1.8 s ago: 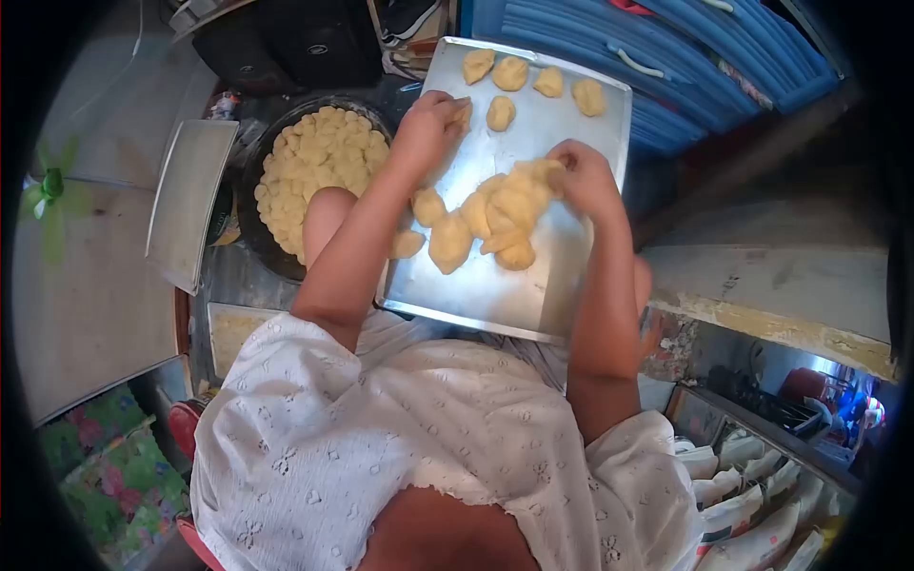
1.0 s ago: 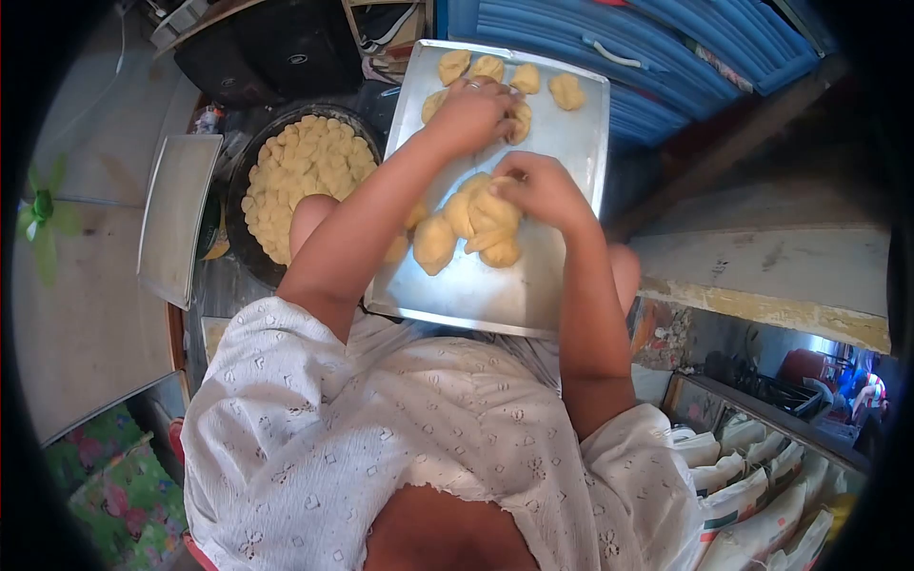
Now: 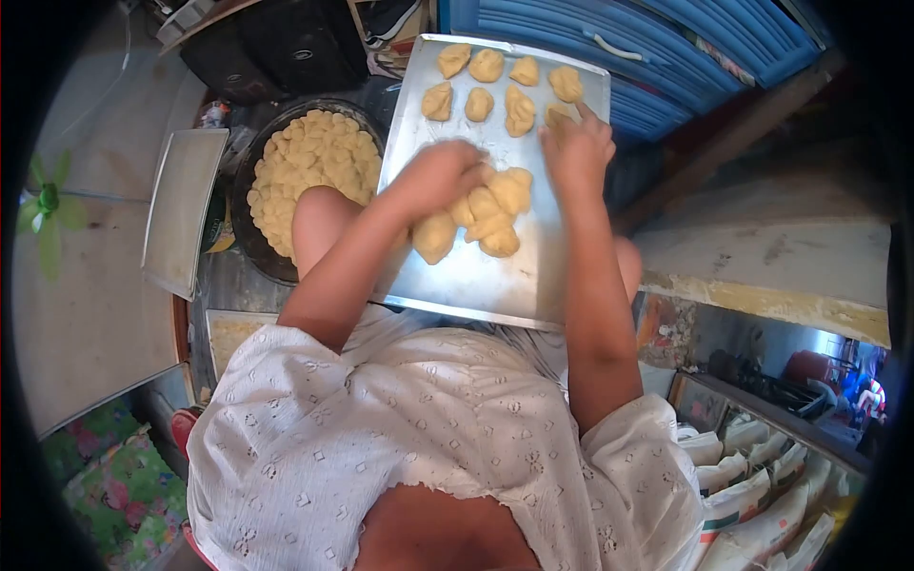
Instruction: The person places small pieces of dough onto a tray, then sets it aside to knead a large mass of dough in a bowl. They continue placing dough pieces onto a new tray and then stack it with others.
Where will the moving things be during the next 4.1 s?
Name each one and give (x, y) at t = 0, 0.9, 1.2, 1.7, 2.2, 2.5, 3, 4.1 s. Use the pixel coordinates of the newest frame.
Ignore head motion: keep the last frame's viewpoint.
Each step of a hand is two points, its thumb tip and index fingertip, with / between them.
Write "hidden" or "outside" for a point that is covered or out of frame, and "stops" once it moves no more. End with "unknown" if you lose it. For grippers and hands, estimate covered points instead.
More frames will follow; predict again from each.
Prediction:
small dough piece: (476, 174) (430, 150) stops
small dough piece: (511, 188) (474, 152) stops
small dough piece: hidden (500, 211) (503, 204) (508, 169) (518, 168) (511, 170) stops
small dough piece: hidden (477, 239) (477, 239) (475, 239) (552, 177) stops
small dough piece: hidden (452, 241) (452, 241) (452, 241) (452, 241) (452, 241) (466, 241) (495, 227)
small dough piece: hidden (494, 253) (494, 253) (494, 253) (494, 253) (494, 253) (533, 238) (541, 236)
left hand: (481, 175)/(483, 159) (426, 161)/(417, 143) (427, 162)/(428, 138) (447, 115)/(454, 105) (514, 178)/(520, 164) (500, 186)/(506, 167) (463, 266)/(476, 241) (403, 226)/(410, 203)
right hand: (542, 131)/(558, 114) (471, 159)/(485, 146) (500, 211)/(512, 186) (465, 255)/(465, 228) (551, 190)/(557, 160) (548, 185)/(554, 164) (538, 250)/(534, 237) (426, 293)/(417, 263)

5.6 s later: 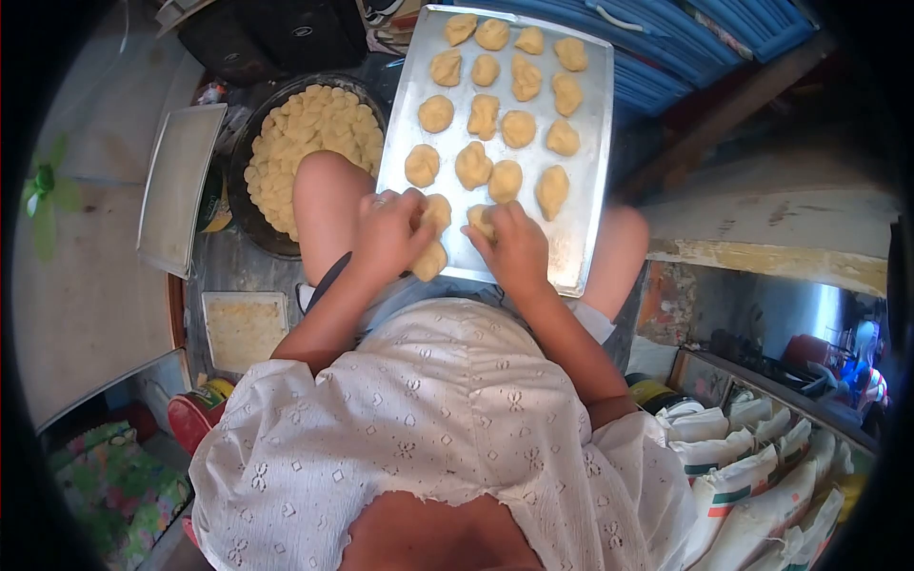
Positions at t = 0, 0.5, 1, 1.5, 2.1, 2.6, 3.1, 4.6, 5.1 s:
small dough piece: (481, 220) (488, 226) (488, 227) (488, 227) (456, 220) (506, 235) stops
small dough piece: (434, 214) hidden hidden hidden (417, 215) (464, 222) (462, 228) (470, 224) (463, 227)
small dough piece: (394, 191) (394, 191) (394, 191) hidden hidden hidden (412, 219) stops
left hand: (430, 225)/(420, 218) (478, 241)/(474, 229) (496, 190)/(507, 178) (455, 203)/(465, 171) (418, 232)/(409, 194) (448, 232)/(452, 199) (439, 232)/(440, 213) (471, 239)/(472, 220) (330, 142)/(321, 127)
right hand: (469, 231)/(490, 222) (547, 237)/(559, 241) (547, 195)/(564, 170) (512, 228)/(521, 202) (474, 235)/(456, 208) (500, 250)/(506, 222) (487, 249)/(489, 228) (510, 255)/(501, 235) (519, 215)/(546, 172)

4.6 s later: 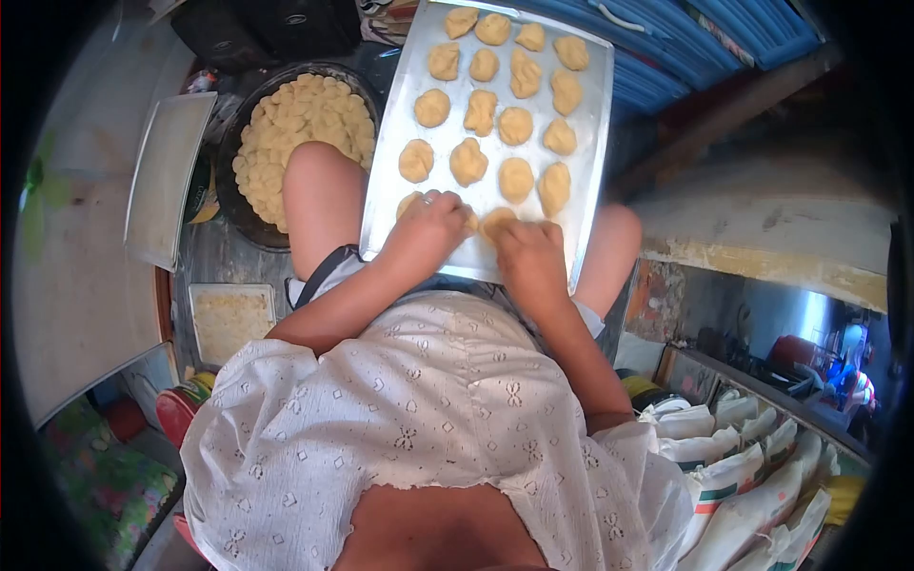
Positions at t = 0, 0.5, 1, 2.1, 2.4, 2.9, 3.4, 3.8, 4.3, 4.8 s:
metal baking tray: (169, 178) (169, 178) (172, 178) (187, 197) (198, 226) (319, 130) (485, 153) (480, 154) (462, 165) (380, 52)
left hand: (463, 235)/(465, 216) (322, 134)/(313, 118) (197, 251)/(180, 252) (220, 281)/(217, 269) (245, 296)/(235, 280) (198, 265)/(229, 235) (381, 205)/(376, 204) (379, 205)/(377, 205) (395, 154)/(371, 113) (467, 114)/(439, 72)
right hand: (503, 253)/(494, 232) (514, 213)/(542, 169) (274, 277)/(254, 225) (205, 211)/(205, 201) (221, 226)/(224, 204) (453, 118)/(447, 83) (598, 188)/(604, 173) (595, 186)/(606, 173) (595, 127)/(643, 91) (496, 87)/(532, 59)

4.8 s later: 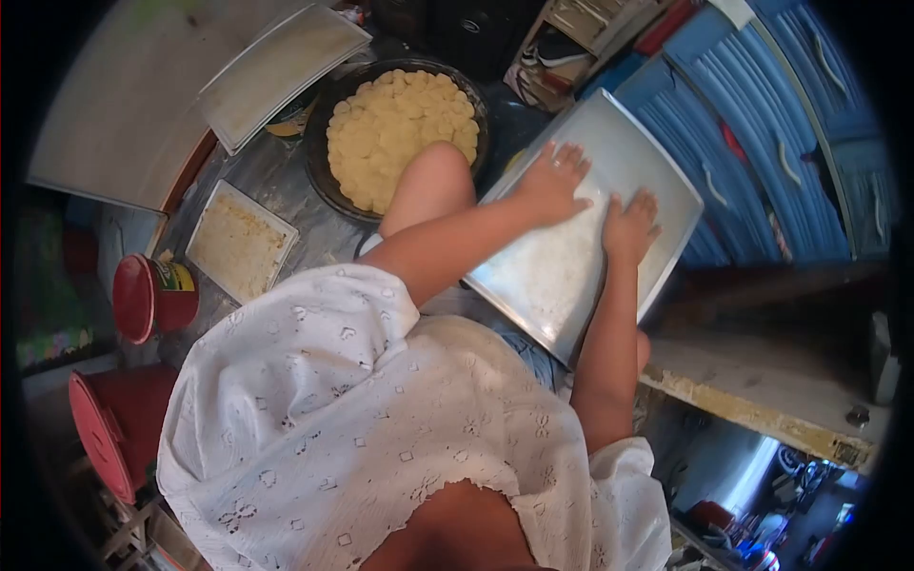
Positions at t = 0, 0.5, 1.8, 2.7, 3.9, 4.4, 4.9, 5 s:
clump of dough pieces: hidden hidden (432, 177) (428, 173) (425, 197) (414, 168) (498, 69) (548, 88)
left hand: (588, 202)/(586, 158) (414, 86)/(401, 78) (417, 140)/(407, 117) (428, 190)/(422, 165) (418, 210)/(411, 186) (408, 164)/(401, 154) (477, 78)/(465, 47) (530, 96)/(520, 60)
right hand: (615, 195)/(647, 188) (517, 83)/(548, 52) (441, 144)/(453, 121) (430, 168)/(425, 154) (436, 195)/(427, 184) (421, 162)/(412, 147) (506, 79)/(490, 41) (557, 107)/(547, 60)

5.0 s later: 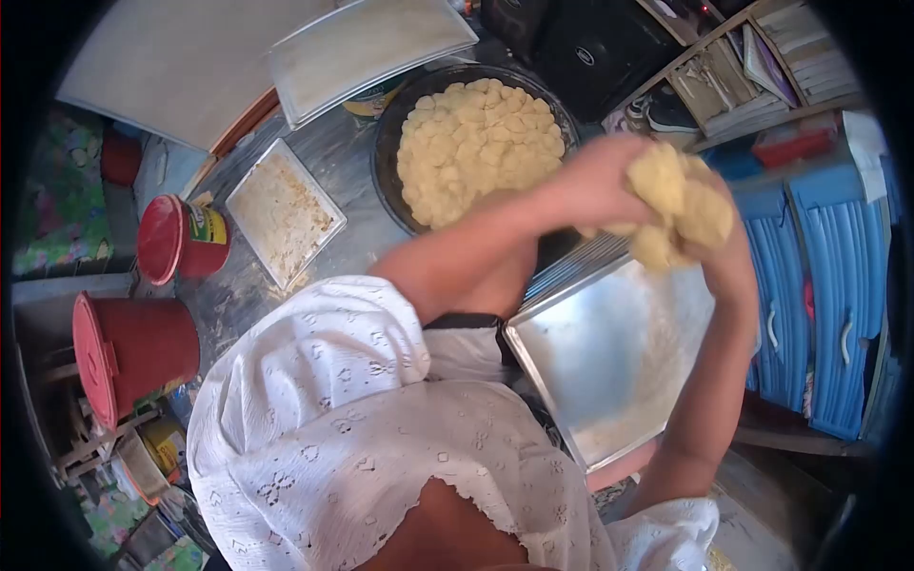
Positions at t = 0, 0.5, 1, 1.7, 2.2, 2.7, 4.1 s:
clump of dough pieces: (674, 207) (679, 350) (664, 363) (654, 377) (656, 385) stops
small dough piece: hidden hidden hidden hidden (745, 282) (723, 271) (727, 270)
small dough piece: hidden hidden hidden hidden hidden (682, 333) (735, 313)
left hand: (657, 221)/(657, 162) (652, 357)/(687, 311) (641, 367)/(663, 330) (606, 381)/(637, 358) (713, 259)/(719, 229) (720, 245)/(718, 227) (719, 317)/(727, 312)
right hand: (677, 241)/(686, 175) (660, 352)/(696, 325) (638, 371)/(667, 352) (607, 400)/(631, 385) (752, 277)/(758, 276) (679, 338)/(686, 321) (731, 358)/(737, 350)

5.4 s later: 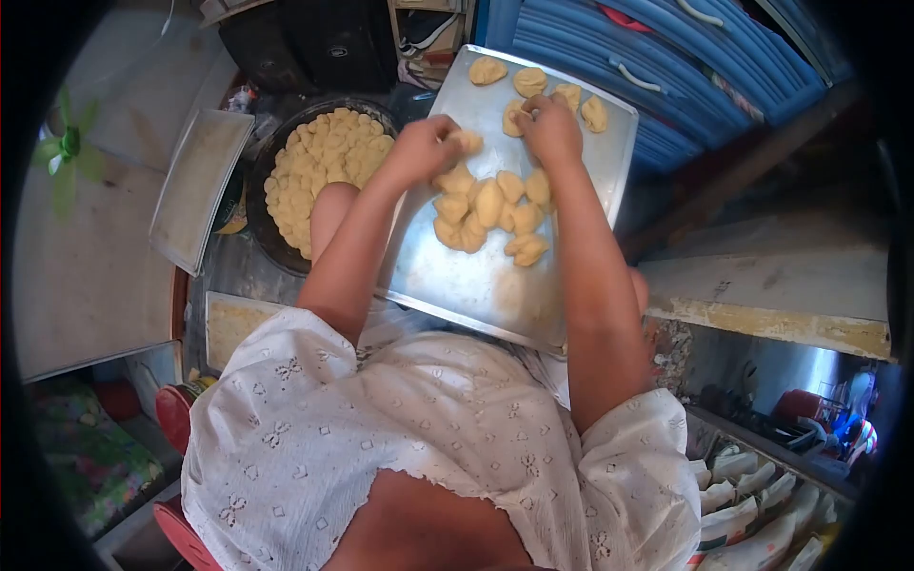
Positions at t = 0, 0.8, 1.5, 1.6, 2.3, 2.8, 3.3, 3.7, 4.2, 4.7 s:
small dough piece: (464, 143) (471, 101) (477, 108) stops
small dough piece: hidden (534, 155) (556, 138) (555, 139) (549, 143) stops
small dough piece: (538, 187) (538, 187) (574, 164) (596, 148) (590, 156) stops
small dough piece: (524, 217) (524, 217) (524, 217) (524, 217) (543, 195) (496, 168) stops
small dough piece: hidden hidden hidden hidden (522, 224) (522, 224) (544, 176) stops
small dough piece: hidden hidden hidden hidden hidden hidden (526, 223) (523, 222) (578, 195) (573, 198)
small dough piece: hidden hidden hidden hidden hidden (444, 199) (452, 183) (459, 171) (467, 155) (462, 160)
left hand: (466, 148)/(460, 138) (509, 110)/(506, 95) (543, 149)/(551, 137) (541, 149)/(549, 138) (503, 170)/(504, 148) (440, 203)/(440, 188) (509, 137)/(516, 115) (494, 128)/(489, 102) (471, 158)/(455, 146) (489, 166)/(495, 147)
right hand: (516, 117)/(529, 108) (533, 161)/(532, 143) (571, 168)/(580, 156) (592, 153)/(600, 143) (542, 206)/(553, 182) (504, 174)/(517, 155) (545, 181)/(553, 164) (521, 225)/(532, 196) (583, 197)/(593, 182) (573, 208)/(583, 184)

